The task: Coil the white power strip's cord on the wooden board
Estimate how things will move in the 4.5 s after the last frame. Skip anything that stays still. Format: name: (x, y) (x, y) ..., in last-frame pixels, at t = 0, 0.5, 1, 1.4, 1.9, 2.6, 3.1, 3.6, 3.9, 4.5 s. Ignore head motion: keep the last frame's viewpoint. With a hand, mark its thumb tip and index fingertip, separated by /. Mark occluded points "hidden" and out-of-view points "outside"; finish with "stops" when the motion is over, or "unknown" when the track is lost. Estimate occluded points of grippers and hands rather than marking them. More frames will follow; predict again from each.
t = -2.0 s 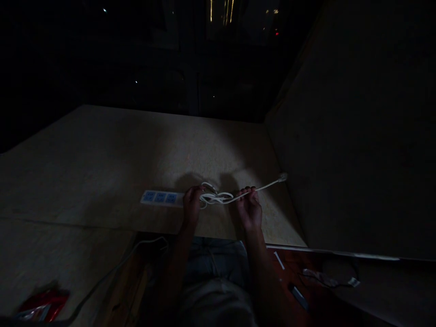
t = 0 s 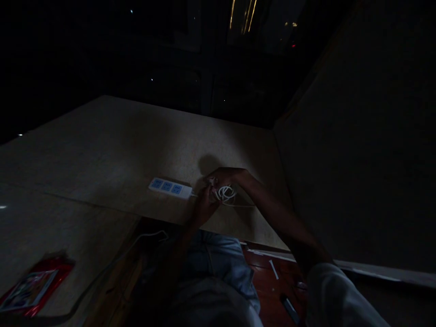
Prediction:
left hand: (220, 201)/(212, 183) (219, 200)/(219, 190) (217, 195)/(216, 190) (230, 195)/(231, 184) (225, 196)/(228, 187) (227, 197)/(227, 193) (226, 196)/(225, 196) (227, 197)/(226, 198) (241, 198)/(239, 195) (233, 198)/(231, 201)
right hand: (215, 190)/(206, 184) (241, 157)/(244, 159) (255, 177)/(255, 181) (249, 187)/(252, 180) (227, 187)/(222, 188) (262, 165)/(263, 164) (262, 165)/(257, 162) (257, 181)/(252, 190) (242, 190)/(236, 192) (238, 197)/(234, 197)

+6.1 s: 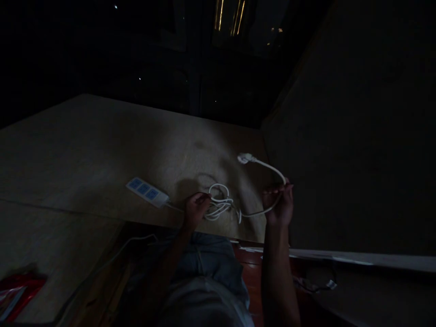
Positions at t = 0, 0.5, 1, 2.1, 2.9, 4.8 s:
white power strip with cord: (148, 192) (145, 193) (143, 193) (142, 194) (142, 195) (137, 191)
left hand: (212, 196)/(210, 198) (201, 187)/(199, 192) (194, 187)/(188, 183) (226, 209)/(230, 207) (215, 201)/(222, 198) unknown
right hand: (289, 185)/(285, 181) (269, 182)/(268, 186) (258, 196)/(256, 196) (230, 213)/(229, 214) (236, 201)/(233, 195) (235, 197)/(233, 198)

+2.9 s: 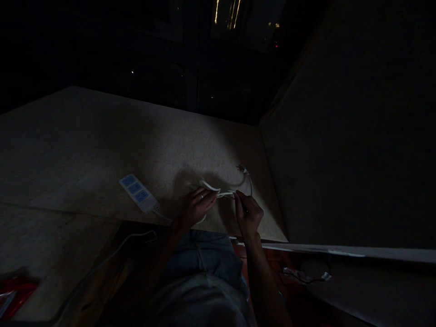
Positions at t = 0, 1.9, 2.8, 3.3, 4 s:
right hand: (236, 198)/(232, 192) (234, 194)/(231, 195) (229, 202)/(229, 195) (207, 204)/(204, 209) (216, 207)/(213, 207)

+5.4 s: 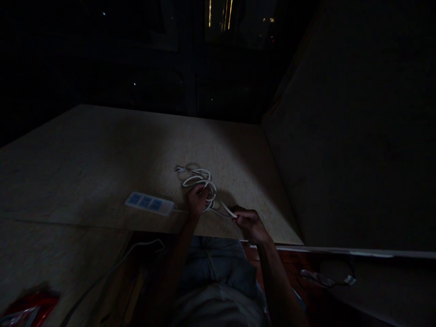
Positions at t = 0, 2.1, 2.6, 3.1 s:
right hand: (236, 217)/(231, 217) (203, 197)/(208, 197) (218, 203)/(220, 212) (252, 209)/(252, 218)

